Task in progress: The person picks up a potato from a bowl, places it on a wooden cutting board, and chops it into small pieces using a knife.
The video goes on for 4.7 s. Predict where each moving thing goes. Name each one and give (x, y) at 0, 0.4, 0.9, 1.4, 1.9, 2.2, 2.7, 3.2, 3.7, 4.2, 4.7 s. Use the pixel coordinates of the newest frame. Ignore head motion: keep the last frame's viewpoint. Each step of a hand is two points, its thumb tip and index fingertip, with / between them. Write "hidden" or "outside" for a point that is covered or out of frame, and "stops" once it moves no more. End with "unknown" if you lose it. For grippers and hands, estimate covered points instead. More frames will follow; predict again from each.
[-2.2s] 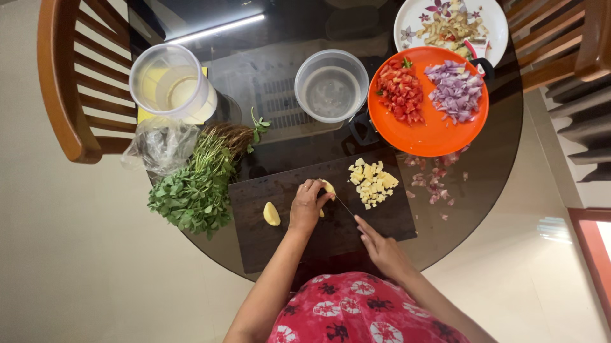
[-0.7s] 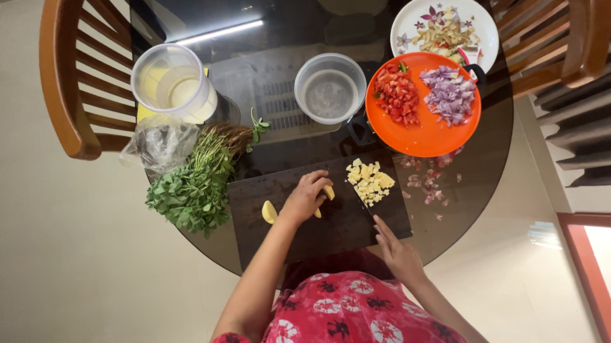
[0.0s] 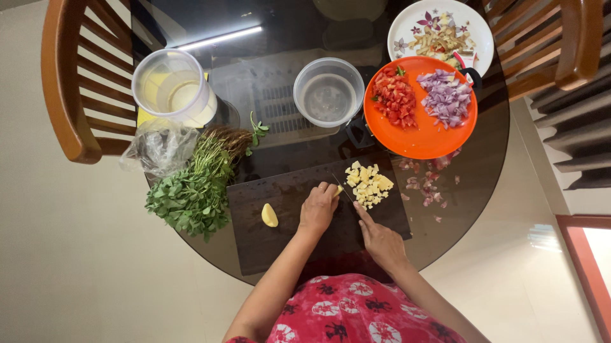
kitchen knife: (347, 193) (350, 199) (346, 193) (348, 198) (353, 208) (341, 192) (351, 203) (339, 190) (347, 205) (346, 208) (341, 203)
right hand: (360, 224)/(357, 203) (363, 230)/(360, 207) (356, 223)/(354, 201) (359, 228)/(357, 205) (364, 240)/(364, 215) (353, 221)/(350, 197) (361, 233)/(359, 209) (352, 220)/(349, 198) (359, 236)/(357, 212) (359, 239)/(356, 214) (355, 233)/(351, 209)

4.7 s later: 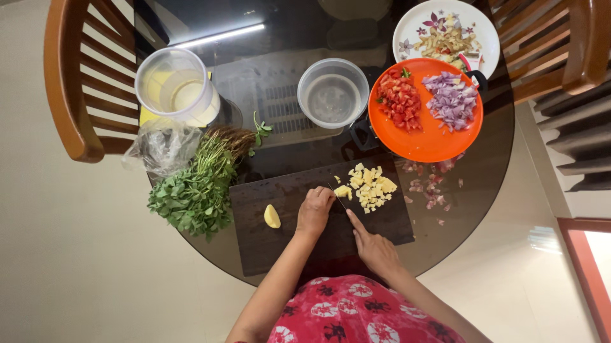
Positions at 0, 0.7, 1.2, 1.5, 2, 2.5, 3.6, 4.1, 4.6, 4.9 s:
kitchen knife: (342, 203) (339, 198) (370, 196) (355, 199) (349, 195) (346, 194) (339, 200) (333, 194) (347, 214) (346, 207)
peeled potato wedge: hidden (313, 210) (328, 195) (332, 194) (333, 202) (331, 198) (328, 193) stops
left hand: (333, 197)/(331, 196) (318, 202)/(313, 190) (336, 206)/(330, 183) (338, 206)/(330, 184) (337, 210)/(334, 195) (330, 199)/(334, 188) (331, 199)/(323, 189) (332, 198)/(325, 188) (334, 200)/(332, 187) (332, 203)/(322, 190)
right hand: (355, 233)/(352, 209) (350, 230)/(349, 206) (377, 230)/(381, 207) (364, 231)/(366, 208) (358, 227)/(358, 204) (357, 228)/(357, 205) (351, 229)/(349, 206) (348, 223)/(342, 200) (363, 248)/(359, 224) (358, 238)/(356, 214)

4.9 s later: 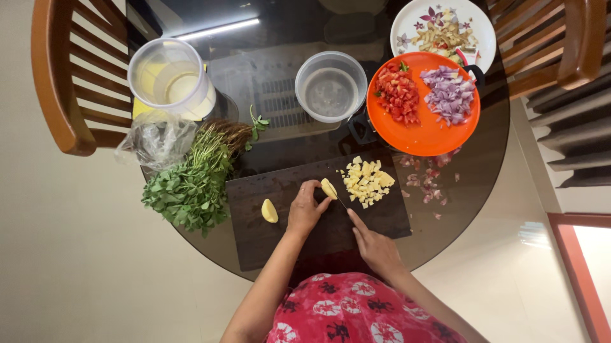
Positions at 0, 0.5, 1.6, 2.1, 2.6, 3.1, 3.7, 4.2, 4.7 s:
kitchen knife: (343, 203) (332, 195) (360, 214) (346, 193) (345, 190) (342, 187) (350, 201) (347, 201) (343, 196)
left hand: (329, 199)/(319, 185) (326, 197)/(320, 186) (323, 196)/(329, 180) (326, 198)/(327, 181) (331, 196)/(328, 180) (331, 194)/(332, 182) stops
right hand: (355, 233)/(353, 210) (350, 227)/(342, 203) (371, 248)/(372, 224) (357, 224)/(357, 201) (356, 222)/(356, 199) (353, 218)/(351, 195) (358, 231)/(359, 207) (360, 233)/(359, 209) (354, 226)/(352, 202)

